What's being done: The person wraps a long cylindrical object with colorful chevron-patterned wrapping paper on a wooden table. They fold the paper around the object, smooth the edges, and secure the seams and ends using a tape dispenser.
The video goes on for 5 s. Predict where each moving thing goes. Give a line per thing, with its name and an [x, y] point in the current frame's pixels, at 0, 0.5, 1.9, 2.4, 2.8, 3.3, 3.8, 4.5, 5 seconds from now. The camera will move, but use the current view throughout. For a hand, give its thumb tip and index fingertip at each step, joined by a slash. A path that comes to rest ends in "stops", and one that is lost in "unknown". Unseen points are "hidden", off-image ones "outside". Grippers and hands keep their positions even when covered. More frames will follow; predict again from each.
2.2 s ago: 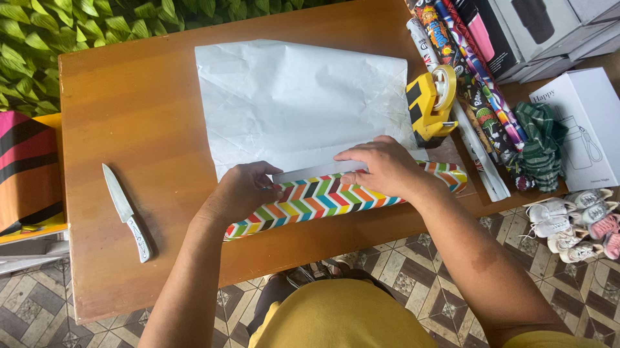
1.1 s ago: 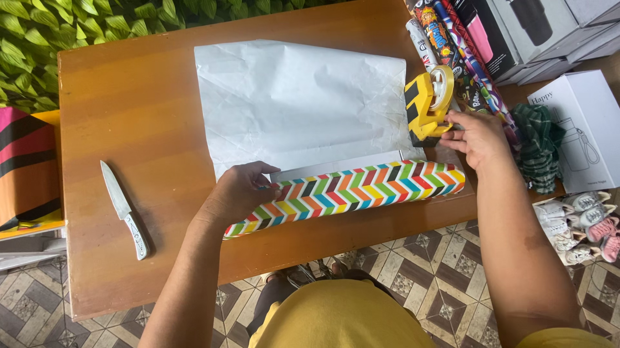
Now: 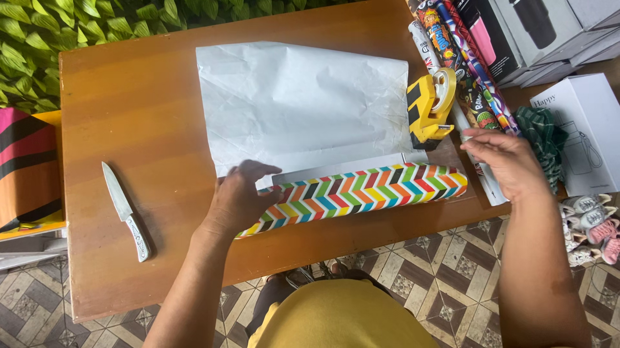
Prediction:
piece of clear tape: [463, 141] [311, 175] [308, 185] [322, 175] [303, 179] [287, 178] [286, 179] [283, 182] hidden
left hand: [283, 190]/[280, 164] [280, 188]/[281, 189] [309, 199]/[308, 198] [282, 192]/[260, 164] [288, 194]/[282, 170] [285, 193]/[282, 170] [288, 196]/[283, 174] stops
right hand: [468, 146]/[464, 138] [325, 177]/[311, 172] [323, 188]/[311, 182] [322, 172]/[320, 173] [299, 180]/[303, 179] [291, 180]/[293, 174] [290, 183]/[291, 171] [292, 186]/[290, 179] [293, 189]/[290, 172]

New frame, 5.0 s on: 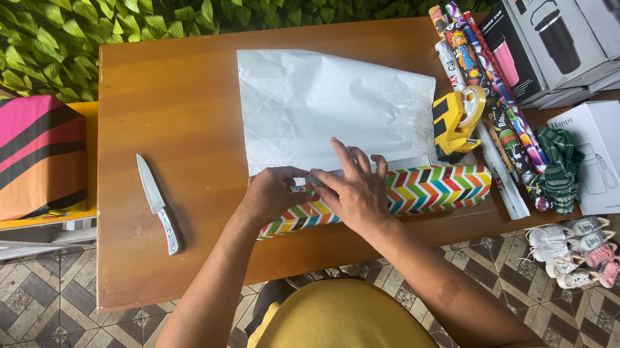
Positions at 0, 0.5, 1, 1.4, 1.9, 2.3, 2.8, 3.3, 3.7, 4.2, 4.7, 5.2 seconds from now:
chevron-patterned wrapping paper: [343, 147] [351, 147] [346, 148] [334, 148] [335, 148] [337, 153] [336, 154] [340, 151] [336, 157] [335, 160] [332, 150] [331, 154]
long white box: [370, 169] [378, 170] [372, 171] [364, 171] [359, 174] [365, 180] [363, 185] [360, 161] [361, 181] [372, 191] hidden hidden
left hand: [317, 200]/[305, 179] [313, 191]/[313, 153] [379, 182]/[365, 158] [370, 185]/[356, 167] [372, 190]/[353, 175] [371, 185]/[353, 186] [356, 180]/[344, 192] [351, 158]/[344, 174] [361, 176]/[348, 175] [370, 189]/[363, 195] [367, 160]/[357, 152] [354, 194]/[350, 159]
right hand: [319, 193]/[318, 176] [321, 191]/[315, 177] [406, 137]/[394, 135] [433, 154]/[424, 148] [379, 146]/[375, 145] [387, 146]/[374, 141] [387, 168]/[381, 166] [377, 157]/[373, 154] [370, 167]/[377, 151] [369, 151]/[375, 147] [375, 166]/[372, 141] [367, 148]/[366, 139]

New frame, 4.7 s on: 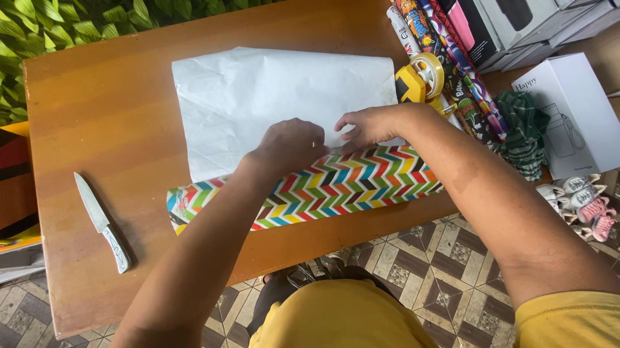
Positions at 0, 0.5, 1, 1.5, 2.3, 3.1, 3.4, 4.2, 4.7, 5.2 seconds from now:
chevron-patterned wrapping paper: [295, 145] [295, 149] [297, 148] [296, 152] [300, 154] [307, 162] [305, 158] [301, 162] [299, 170] [301, 177]
left hand: [330, 152]/[321, 145] [319, 190]/[314, 153] [315, 182]/[311, 174] [287, 168]/[276, 141] [303, 181]/[296, 172] [297, 169]/[289, 157] [292, 155]/[286, 148] [296, 170]/[280, 151] [292, 178]/[277, 177] [292, 195]/[275, 192]
right hand: [341, 156]/[339, 129] [332, 138]/[334, 127] [340, 159]/[333, 147] [338, 158]/[336, 148] [329, 176]/[326, 142] [343, 200]/[331, 146] [340, 181]/[327, 153] [348, 141]/[350, 146] [361, 134]/[362, 107] [347, 121]/[347, 111]

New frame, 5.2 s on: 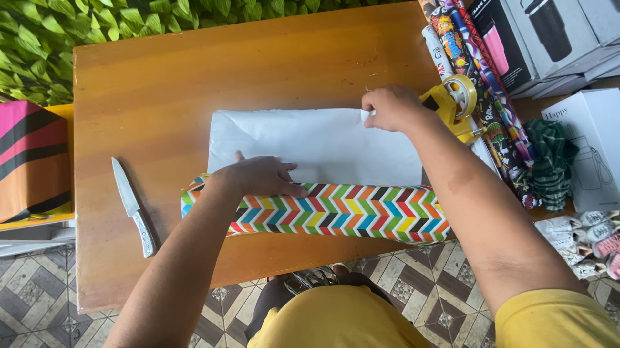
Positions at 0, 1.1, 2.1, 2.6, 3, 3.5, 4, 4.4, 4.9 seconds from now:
chevron-patterned wrapping paper: [316, 179] [305, 182] [304, 184] [306, 183] [310, 193] [307, 189] [307, 185] [304, 182] [307, 190]
left hand: [306, 196]/[289, 191] [243, 159]/[232, 134] [313, 203]/[307, 169] [252, 185]/[238, 161] [258, 186]/[259, 184] [218, 196]/[223, 176] [197, 176]/[202, 170] [253, 239]/[265, 209] [265, 226]/[290, 203]
right hand: [366, 128]/[367, 119] [337, 214]/[338, 187] [348, 196]/[355, 161] [319, 202]/[321, 172] stops

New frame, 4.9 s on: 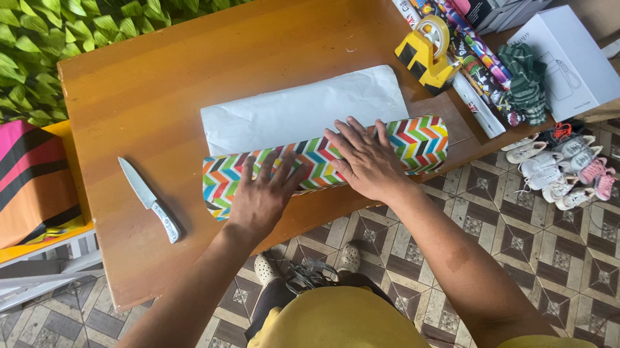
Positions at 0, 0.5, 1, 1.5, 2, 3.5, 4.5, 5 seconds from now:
chevron-patterned wrapping paper: [318, 147] [313, 141] [317, 146] [314, 149] [307, 158] [307, 161] [302, 165] [306, 145]
left hand: [283, 191]/[305, 161] [322, 140]/[316, 138] [317, 148]/[286, 147] [307, 136]/[296, 145] [299, 136]/[290, 141] [286, 136]/[286, 118] [278, 187]/[288, 130] [282, 180]/[287, 154]
right hand: [332, 160]/[325, 130] [329, 162]/[326, 132] [340, 195]/[323, 138] [341, 182]/[319, 132] [335, 165]/[323, 141] [331, 161]/[322, 105] [329, 168]/[333, 130] [336, 158]/[330, 145]

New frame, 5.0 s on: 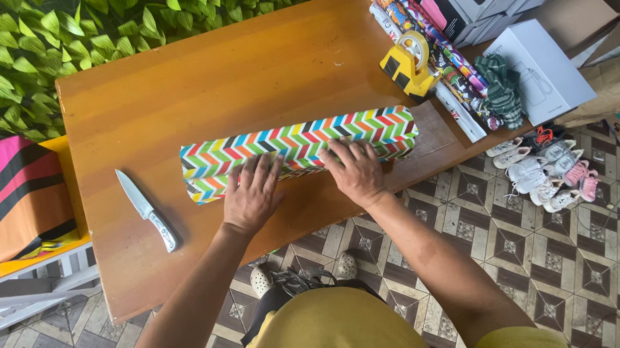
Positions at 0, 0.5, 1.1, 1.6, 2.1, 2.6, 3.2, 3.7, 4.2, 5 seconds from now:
chevron-patterned wrapping paper: [298, 151] [299, 154] [303, 152] [290, 156] [289, 157] [283, 148] [275, 150] stops
left hand: [277, 185]/[280, 159] [285, 179]/[276, 155] [319, 168]/[318, 138] [317, 168]/[319, 138] [318, 164]/[322, 144] [312, 149]/[316, 135] [328, 139]/[327, 109] [325, 134]/[324, 112] [327, 134]/[325, 111] [328, 135]/[338, 107]
right hand: [328, 162]/[322, 150] [330, 163]/[321, 155] [336, 161]/[326, 152] [339, 157]/[331, 150] [346, 146]/[338, 143] [343, 135]/[337, 132] [339, 131]/[330, 126] [350, 133]/[340, 122] [349, 130]/[346, 113] [353, 135]/[349, 115]

